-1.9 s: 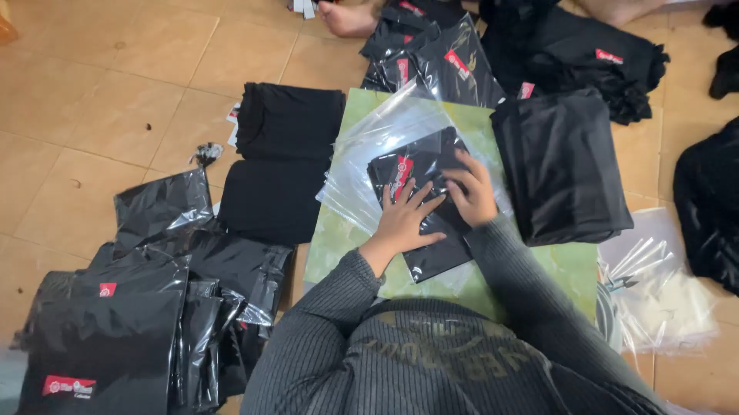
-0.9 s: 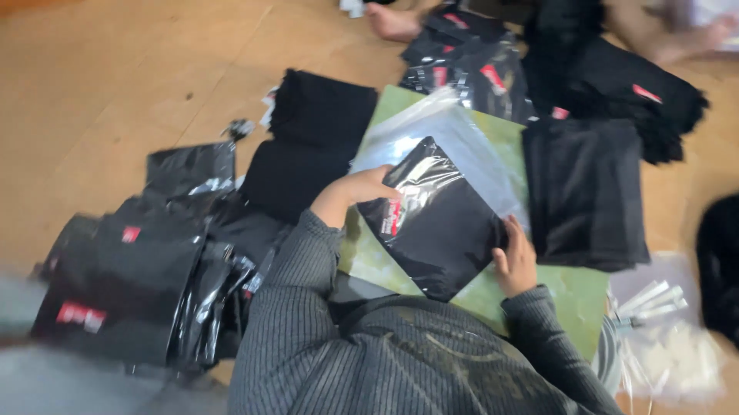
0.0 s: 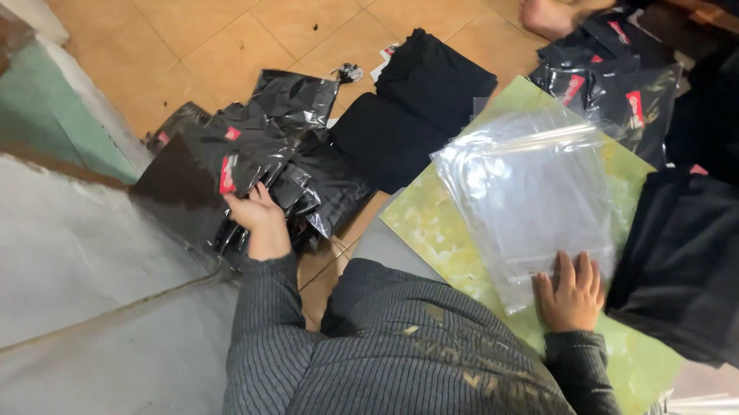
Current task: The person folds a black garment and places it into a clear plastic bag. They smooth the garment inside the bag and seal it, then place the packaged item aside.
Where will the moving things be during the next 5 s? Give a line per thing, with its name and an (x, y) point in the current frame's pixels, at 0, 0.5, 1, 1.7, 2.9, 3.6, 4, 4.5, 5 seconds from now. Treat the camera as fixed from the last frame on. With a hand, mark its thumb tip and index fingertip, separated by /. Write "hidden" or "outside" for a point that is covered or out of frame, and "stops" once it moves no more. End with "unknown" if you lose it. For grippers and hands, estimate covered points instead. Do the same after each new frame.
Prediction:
black garment sealed in clear bag with red label: (199, 190) (238, 173) stops
folded black garment: (684, 265) (684, 265) (722, 269) (707, 271) (732, 220) (556, 231) (545, 236) stops
left hand: (223, 194)/(231, 196) (499, 269)/(517, 257) (529, 218)/(542, 194) (527, 221)/(541, 195) (527, 228)/(543, 202) (510, 203)/(521, 181) (472, 166)/(484, 154) (521, 206)/(513, 200) (500, 182)/(489, 164)
right hand: (540, 278)/(564, 253) (536, 273)/(556, 253) (633, 314)/(650, 305) (730, 352)/(714, 353) (721, 278)/outside (583, 278)/(599, 267) (578, 303)/(570, 326) (564, 275)/(557, 277) (572, 270)/(561, 273)

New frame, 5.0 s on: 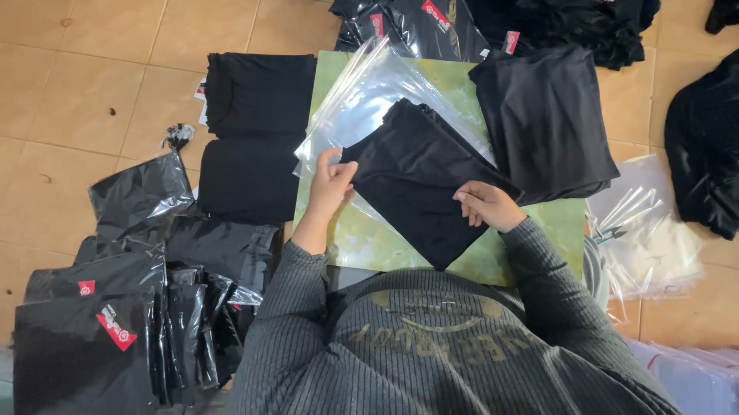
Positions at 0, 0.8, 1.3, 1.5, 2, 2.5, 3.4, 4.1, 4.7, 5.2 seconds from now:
folded black garment: (427, 182) (408, 181) (406, 180) (406, 180) (411, 183) (414, 185) (449, 178) (439, 208) (437, 214) (421, 204)
left hand: (356, 163)/(339, 151) (350, 152)/(347, 154) (351, 158)/(338, 151) (347, 160)/(337, 151) (359, 158)/(340, 161) (360, 148)/(345, 144) (392, 149)/(384, 127) (405, 139)/(397, 127) (385, 162)/(368, 144) (380, 152)/(368, 134)
right hand: (460, 195)/(456, 200) (416, 108)/(423, 103) (410, 106)/(417, 101) (409, 104)/(420, 94) (418, 127)/(441, 118) (423, 125)/(422, 105) (442, 128)/(442, 126) (431, 161)/(423, 160) (425, 180)/(424, 144) (417, 240)/(410, 201)

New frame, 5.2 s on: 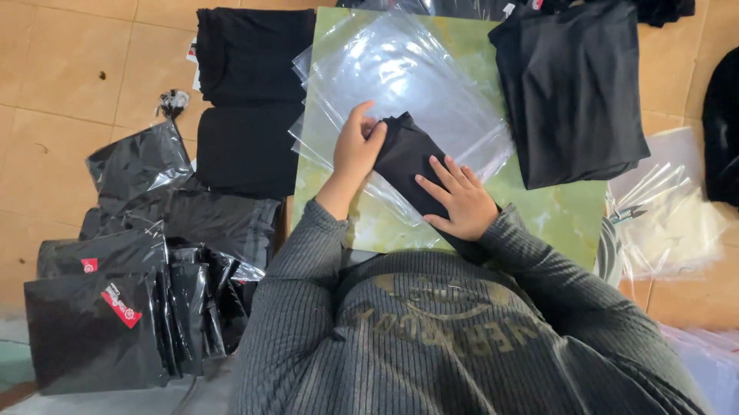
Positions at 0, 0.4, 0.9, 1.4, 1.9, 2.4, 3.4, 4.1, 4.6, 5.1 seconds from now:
left hand: (384, 125)/(372, 103) (397, 128)/(393, 120) (390, 113)/(392, 108) (395, 120)/(390, 115) (381, 99)/(383, 94) (399, 119)/(395, 118) (413, 120)/(412, 119) (406, 113)/(401, 124) (390, 107)/(390, 112) (389, 106)/(388, 109)
right hand: (423, 218)/(417, 177) (423, 218)/(416, 177) (422, 218)/(416, 177) (422, 217)/(416, 176) (421, 217)/(415, 176) (422, 217)/(416, 176) (424, 216)/(416, 174) (418, 215)/(415, 173) (500, 187)/(499, 173) (613, 214)/(620, 206)

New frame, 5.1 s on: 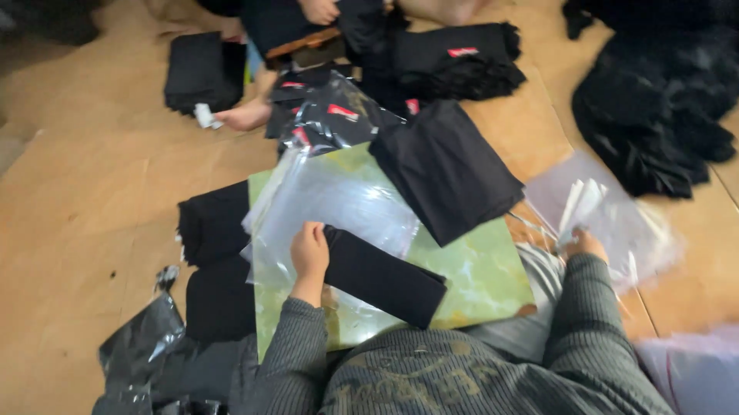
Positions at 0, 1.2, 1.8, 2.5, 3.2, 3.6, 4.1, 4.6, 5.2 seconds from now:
small thread snips: (568, 239) (618, 221) (415, 189) (322, 225) (334, 196) (536, 154) (565, 177) (477, 176) (416, 193)
left hand: (318, 226)/(319, 228) (319, 227)/(320, 231) (309, 227)/(315, 230) (313, 225)/(316, 230) (287, 232)/(301, 229) (295, 228)/(295, 217) (309, 234)/(313, 232) (307, 232)/(312, 231) (302, 236)/(308, 231)
right hand: (568, 242)/(571, 233) (607, 234)/(624, 222) (429, 169)/(421, 165) (328, 225)/(340, 221) (348, 198)/(352, 190) (555, 162)/(558, 160) (577, 188)/(578, 188) (494, 175)/(498, 172) (439, 196)/(438, 188)

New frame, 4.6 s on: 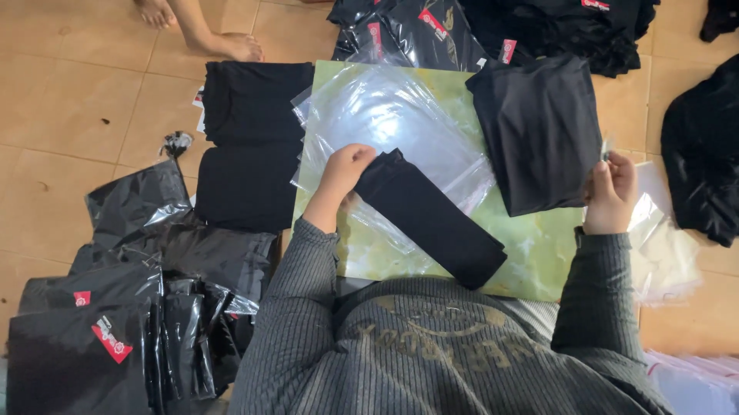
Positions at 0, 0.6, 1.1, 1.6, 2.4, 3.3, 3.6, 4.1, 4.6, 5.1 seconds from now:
small thread snips: (606, 158) (525, 152) hidden hidden hidden (610, 271) stops
left hand: (374, 151)/(373, 150) (361, 152)/(367, 148) (367, 155)/(375, 147) (413, 199)/(419, 179) (431, 196)/(423, 182) (433, 194)/(430, 181) (441, 202)/(438, 187) (463, 239)/(457, 222) (423, 217)/(410, 193) (395, 199)/(393, 170)
right hand: (603, 161)/(605, 160) (528, 162)/(528, 152) (630, 170)/(638, 159) (599, 278)/(605, 270) (662, 221)/(623, 201) (477, 230)/(485, 225) (462, 238)/(466, 209) (473, 243)/(460, 216) (470, 240)/(459, 215) (463, 243)/(456, 221)

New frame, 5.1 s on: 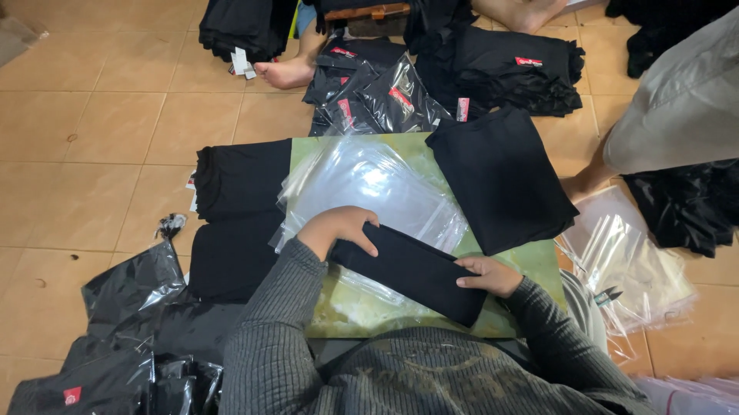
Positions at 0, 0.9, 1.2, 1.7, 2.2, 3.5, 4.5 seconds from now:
folded black garment: (406, 270) (411, 268) (413, 268) (413, 270) (408, 270) (406, 272) (398, 241)
left hand: (379, 254)/(375, 226) (362, 214)/(357, 229) (361, 215)/(357, 227) (365, 222)/(359, 226) (364, 219)/(360, 224) (359, 219)/(358, 220) (345, 211)/(347, 198)
right hand: (453, 287)/(444, 267) (462, 276)/(456, 273) (462, 273)/(457, 272) (450, 271)/(449, 268) (371, 248)/(384, 243) (376, 252)/(374, 246) (399, 208)/(398, 203)

